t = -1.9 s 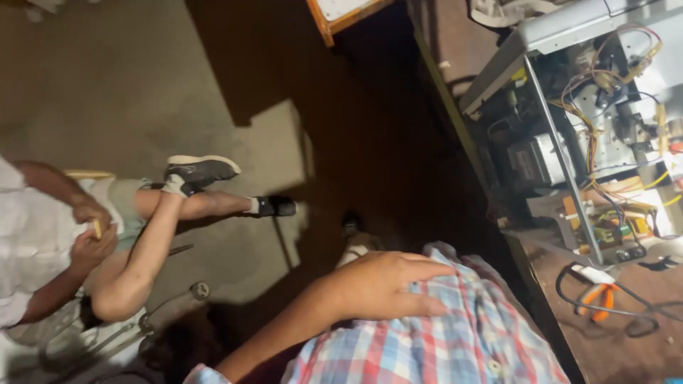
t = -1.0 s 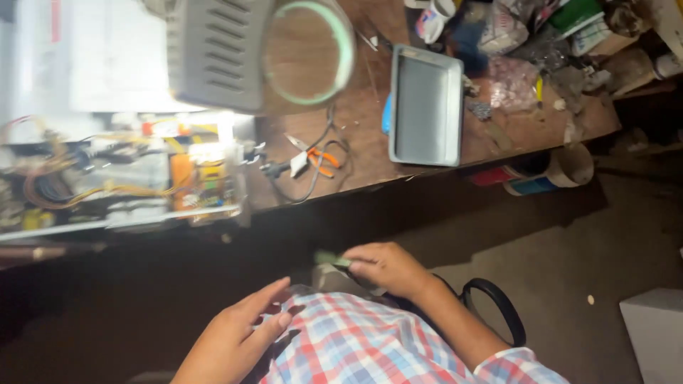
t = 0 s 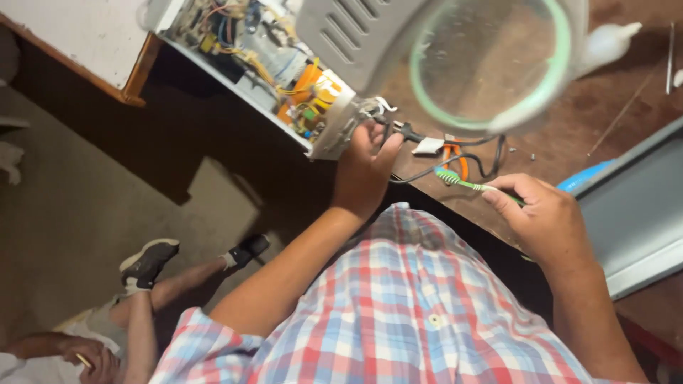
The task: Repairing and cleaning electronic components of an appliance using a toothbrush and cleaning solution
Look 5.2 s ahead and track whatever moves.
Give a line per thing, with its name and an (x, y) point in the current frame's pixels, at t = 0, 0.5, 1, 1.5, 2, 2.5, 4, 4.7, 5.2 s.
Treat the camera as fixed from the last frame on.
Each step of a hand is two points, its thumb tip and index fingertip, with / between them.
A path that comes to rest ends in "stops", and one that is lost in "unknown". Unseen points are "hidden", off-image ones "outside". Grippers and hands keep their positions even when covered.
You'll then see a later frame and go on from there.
green and white toothbrush: (480, 188) (392, 128) (421, 104) (397, 126) (437, 120) (416, 118) (426, 119) (430, 124) (430, 102)
black power cord with plug: (432, 171) (431, 193) (430, 187) (432, 198) (432, 215) (429, 220) (417, 225) (432, 213) (430, 215)
left hand: (395, 141)/(381, 127) (393, 124)/(394, 134) (394, 132)/(384, 147) (397, 135)/(385, 149) (399, 142)/(397, 147) (392, 143)/(393, 146) (383, 140)/(396, 141) (398, 142)/(391, 151) (397, 140)/(389, 149)
right hand: (491, 197)/(491, 191) (414, 122)/(432, 142) (433, 109)/(443, 102) (425, 118)/(466, 129) (457, 122)/(468, 119) (430, 119)/(443, 133) (461, 120)/(471, 110) (443, 120)/(476, 100) (435, 102)/(449, 110)

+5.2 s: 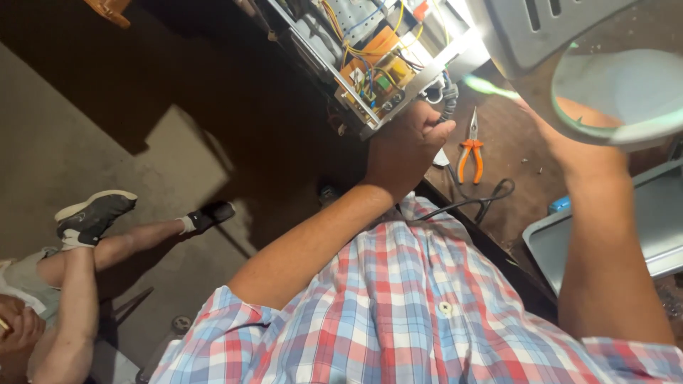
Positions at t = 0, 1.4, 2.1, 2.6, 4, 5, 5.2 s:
green and white toothbrush: (504, 93) hidden hidden (528, 139) hidden (485, 133) (465, 112)
black power cord with plug: (454, 207) (457, 199) (451, 192) (428, 200) (449, 215) (434, 216) (435, 216)
white plastic squeeze bottle: hidden (628, 79) (506, 177) (489, 179) (542, 165) hidden hidden
left hand: (450, 125)/(433, 134) (447, 122)/(437, 114) (441, 102)/(454, 116) (434, 99)/(458, 93) (443, 100)/(454, 89) (442, 124)/(450, 129) (439, 127)/(443, 137)
right hand: (497, 94)/(504, 105) (536, 147)/(539, 149) (505, 179)/(497, 149) (495, 166)/(464, 182) (536, 163)/(540, 134) (496, 138)/(495, 143) (484, 120)/(483, 125)

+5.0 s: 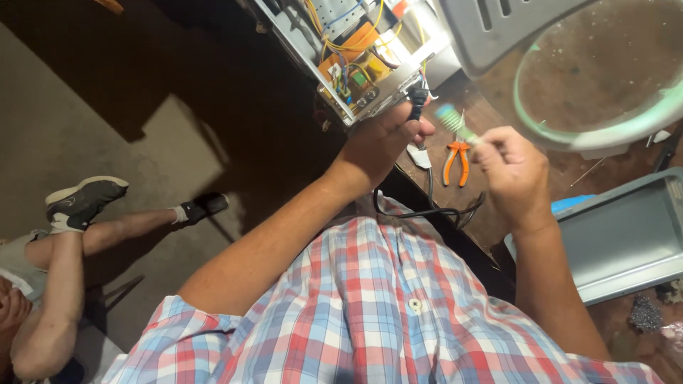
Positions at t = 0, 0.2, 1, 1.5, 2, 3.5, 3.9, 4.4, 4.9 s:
green and white toothbrush: (467, 134) (445, 111) (470, 119) (485, 101) (463, 118) (468, 110) (436, 114) (449, 129) (446, 122)
black power cord with plug: (411, 214) (411, 215) (414, 212) (416, 210) (416, 210) (424, 220) (422, 225) (410, 228) (410, 221)
left hand: (422, 123)/(431, 129) (418, 125)/(422, 136) (418, 124)/(404, 133) (419, 120)/(416, 114) (420, 128)/(415, 132) (416, 125)/(422, 117) (414, 117)/(418, 104) (401, 114)/(413, 103) (397, 115)/(404, 91)
right hand: (478, 140)/(477, 145) (463, 120)/(462, 126) (481, 118)/(504, 116) (496, 104)/(514, 131) (482, 121)/(483, 139) (474, 113)/(482, 111) (457, 119)/(463, 140) (459, 129)/(458, 141) (461, 123)/(459, 126)

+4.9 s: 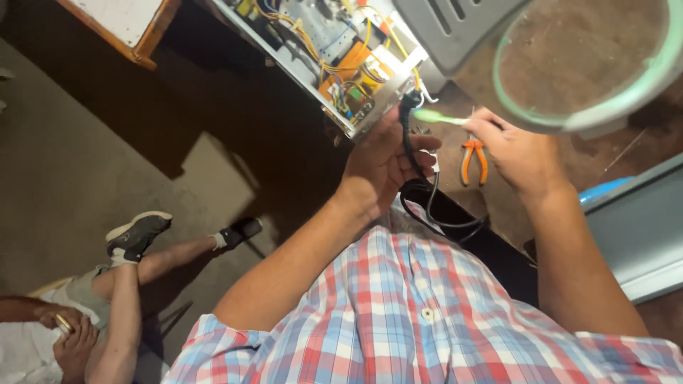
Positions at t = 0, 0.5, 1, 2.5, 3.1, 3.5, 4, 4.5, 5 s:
green and white toothbrush: (452, 121) (451, 98) hidden hidden hidden hidden hidden hidden hidden
black power cord with plug: (427, 222) (425, 226) (412, 214) (391, 121) (398, 130) (398, 138) (372, 106) (393, 136) (392, 158)
left hand: (401, 120)/(407, 97) (406, 124)/(414, 104) (406, 122)/(416, 105) (393, 77)/(384, 72) (390, 79)/(384, 79) (392, 82)/(377, 90) (346, 69)/(362, 59) (331, 142)/(357, 96) (340, 189)/(351, 179)
right hand: (467, 120)/(466, 123) (470, 101)/(480, 97) (533, 126)/(528, 130) (440, 115)/(430, 138) (425, 127)/(434, 146) (426, 117)/(418, 107) (437, 100)/(431, 111) (411, 184)/(410, 191) (454, 181)/(463, 164)

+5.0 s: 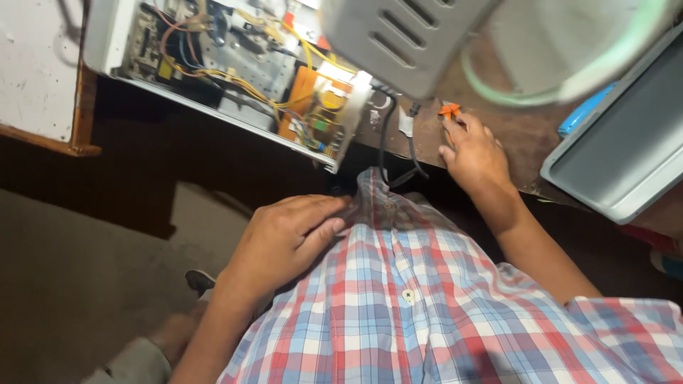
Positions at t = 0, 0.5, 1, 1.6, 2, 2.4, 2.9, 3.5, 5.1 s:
black power cord with plug: (384, 171) (416, 187) (414, 180) (398, 179) stops
small dirty rag: hidden hidden hidden outside outside outside (508, 102) (409, 125) (418, 224)
orange-handled pliers: (449, 110) (449, 110) (490, 102) (483, 110) stops
left hand: (345, 224)/(351, 206) (402, 220)/(394, 201) (387, 264)/(368, 249) (404, 233)/(403, 211) (464, 230)/(456, 208) (444, 254)/(433, 234) (428, 260)/(419, 245) (333, 308)/(329, 289) (446, 186)/(447, 190)
right hand: (443, 150)/(445, 128) (416, 157)/(408, 134) (435, 152)/(445, 132) (594, 244)/(590, 226) outside outside (518, 111)/(498, 85) (398, 119)/(407, 111) (457, 84)/(432, 83)

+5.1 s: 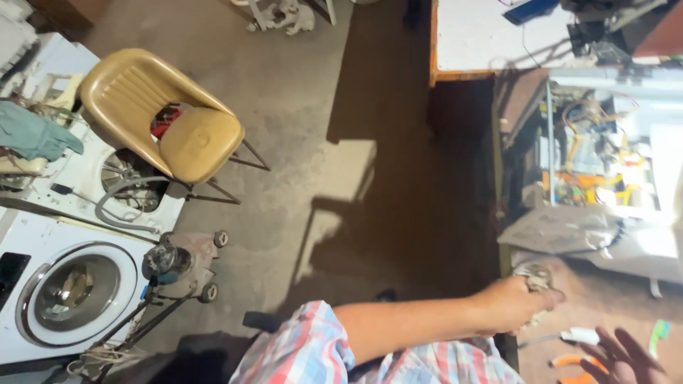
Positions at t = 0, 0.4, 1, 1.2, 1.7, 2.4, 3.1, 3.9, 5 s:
green and white toothbrush: (657, 337) (657, 337) (657, 337) (657, 337) (657, 337) (657, 337) (641, 383) outside outside
black power cord with plug: (539, 340) (539, 340) (539, 340) (539, 340) (539, 340) (539, 340) (470, 282) (474, 287) (476, 284)
small dirty rag: (537, 284) outside hidden hidden hidden outside stops
left hand: (574, 303)/(558, 313) outside (507, 352)/(505, 342) (396, 337)/(388, 333) (413, 339)/(404, 334) (547, 305)/(531, 310) (581, 353)/(576, 346) outside outside
right hand: (608, 341)/(595, 317) outside outside outside outside (606, 344)/(611, 347) (626, 379)/outside outside outside

